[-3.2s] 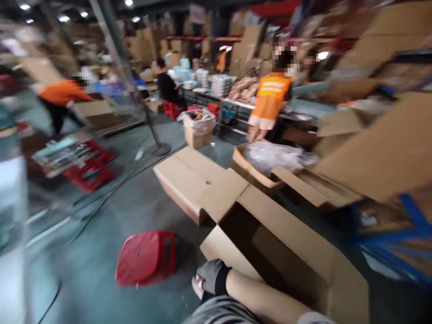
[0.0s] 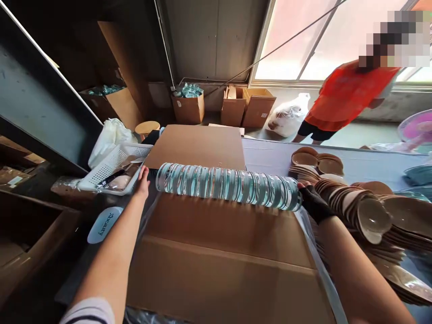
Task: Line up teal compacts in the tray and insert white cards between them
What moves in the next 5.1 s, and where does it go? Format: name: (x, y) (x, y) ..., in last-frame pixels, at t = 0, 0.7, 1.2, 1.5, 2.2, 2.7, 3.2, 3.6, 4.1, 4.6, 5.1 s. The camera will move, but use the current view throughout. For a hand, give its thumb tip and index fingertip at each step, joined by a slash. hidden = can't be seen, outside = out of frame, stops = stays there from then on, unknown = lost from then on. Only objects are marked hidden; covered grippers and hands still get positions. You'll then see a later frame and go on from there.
long row of teal compacts: (228, 186) (232, 274) (233, 293) (196, 311) (189, 308) (205, 305) (202, 313) (212, 301) (206, 307) (216, 302) (223, 294)

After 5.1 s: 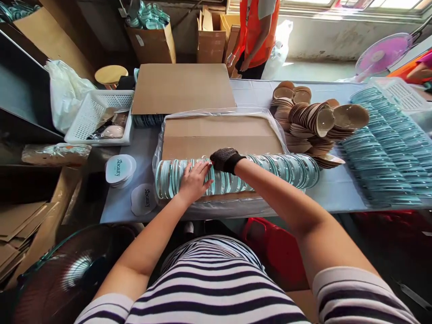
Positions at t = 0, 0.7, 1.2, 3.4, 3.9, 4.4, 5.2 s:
left hand: (212, 178)/(211, 165) (217, 180)/(219, 166) (227, 178)/(226, 165) unknown
right hand: (213, 163)/(213, 164) (234, 181)/(232, 178) (229, 166)/(229, 166) unknown

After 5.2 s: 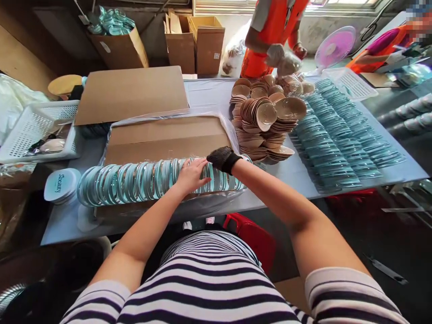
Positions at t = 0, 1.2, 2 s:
left hand: (209, 178)/(208, 162) (227, 178)/(225, 162) (240, 177)/(238, 161)
right hand: (213, 167)/(212, 165) (231, 174)/(232, 173) (238, 158)/(237, 156)

